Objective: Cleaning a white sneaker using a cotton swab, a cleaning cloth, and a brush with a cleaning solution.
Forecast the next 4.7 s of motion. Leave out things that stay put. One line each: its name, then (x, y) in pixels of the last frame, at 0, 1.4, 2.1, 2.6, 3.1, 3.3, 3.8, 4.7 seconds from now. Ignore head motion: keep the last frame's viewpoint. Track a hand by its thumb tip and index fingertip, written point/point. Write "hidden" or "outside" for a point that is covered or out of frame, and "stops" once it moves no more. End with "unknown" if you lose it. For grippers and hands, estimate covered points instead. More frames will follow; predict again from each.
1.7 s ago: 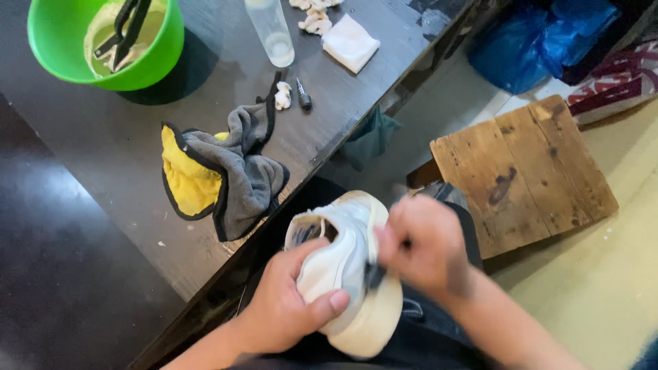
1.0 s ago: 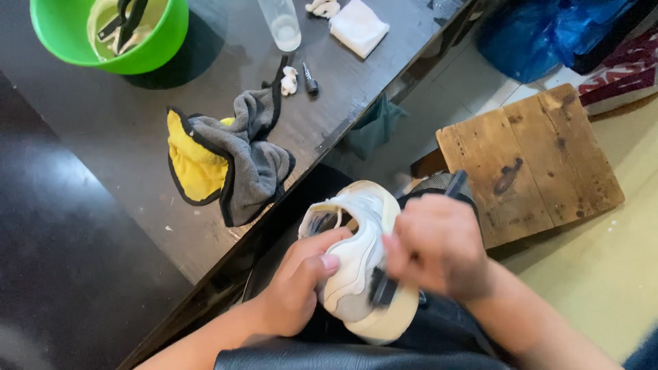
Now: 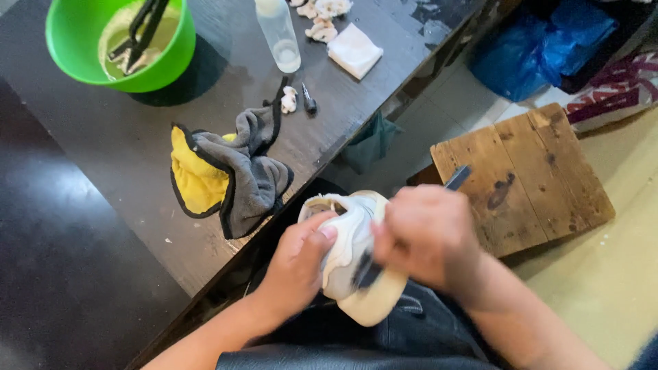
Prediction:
white sneaker: (356, 255) (365, 251) (368, 247) (372, 242) (364, 238) (367, 252) (360, 227) (379, 256)
black cleaning brush: (411, 226) (455, 203) (464, 211) (434, 228) (416, 241) (474, 178) (476, 244) (488, 304)
left hand: (333, 230)/(342, 250) (350, 217)/(352, 242) (320, 243)/(311, 261) (316, 247)/(312, 262) (334, 227)/(319, 248) (345, 215)/(343, 240) (331, 184)/(361, 188) (381, 293)/(363, 239)
right hand: (379, 215)/(410, 234) (410, 184)/(440, 213) (432, 185)/(460, 221) (388, 209)/(420, 244) (383, 224)/(413, 247) (425, 185)/(444, 198) (362, 305)/(375, 210) (441, 269)/(456, 157)

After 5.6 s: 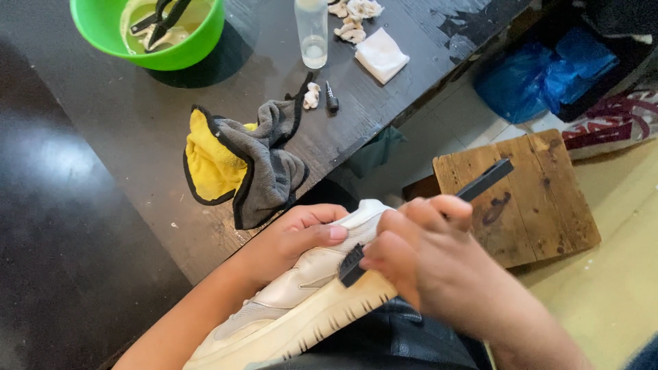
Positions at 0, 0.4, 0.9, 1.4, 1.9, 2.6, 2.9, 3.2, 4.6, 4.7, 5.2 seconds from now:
white sneaker: (308, 293) (316, 289) (309, 296) (311, 295) (323, 288) (349, 305) (359, 309) (360, 305) (385, 200) (417, 174) (349, 230)
black cleaning brush: (427, 219) (483, 191) (427, 222) (455, 210) (485, 188) (502, 191) (500, 187) (502, 186) (432, 242) (433, 247) (441, 279)
left hand: (343, 232)/(354, 240) (346, 233)/(351, 244) (347, 236)/(342, 245) (349, 236)/(340, 246) (349, 238)/(343, 248) (361, 271)/(344, 277) (364, 279)/(344, 282) (366, 275)/(343, 277) (371, 131)/(341, 147) (379, 95)/(357, 117) (353, 170)/(324, 144)
right hand: (386, 247)/(393, 256) (429, 218)/(415, 236) (399, 240)/(394, 260) (407, 234)/(400, 246) (428, 218)/(430, 230) (466, 208)/(468, 221) (463, 197)/(471, 212) (466, 204)/(471, 215) (444, 266)/(407, 203) (434, 281)/(395, 185) (383, 237)/(338, 238)

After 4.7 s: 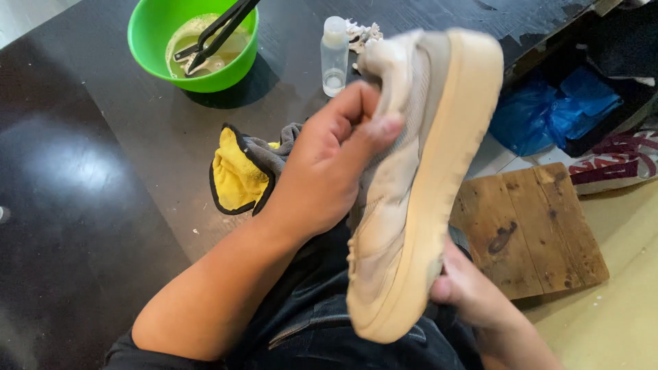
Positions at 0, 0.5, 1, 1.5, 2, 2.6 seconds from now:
white sneaker: (422, 190) (360, 239) (264, 182) (280, 185) (285, 186) (286, 187)
black cleaning brush: (436, 261) (443, 289) (347, 200) (351, 184) (351, 202) (360, 196)
left hand: (392, 121)/(373, 138) (366, 183)/(342, 161) (306, 163)/(271, 142) (313, 166)/(292, 161) (315, 166)/(288, 163) (316, 167)/(288, 165)
right hand: (436, 288)/(402, 203) (389, 247)/(348, 249) (322, 214)/(335, 218) (320, 217)/(338, 201) (314, 241)/(331, 223) (320, 232)/(339, 212)

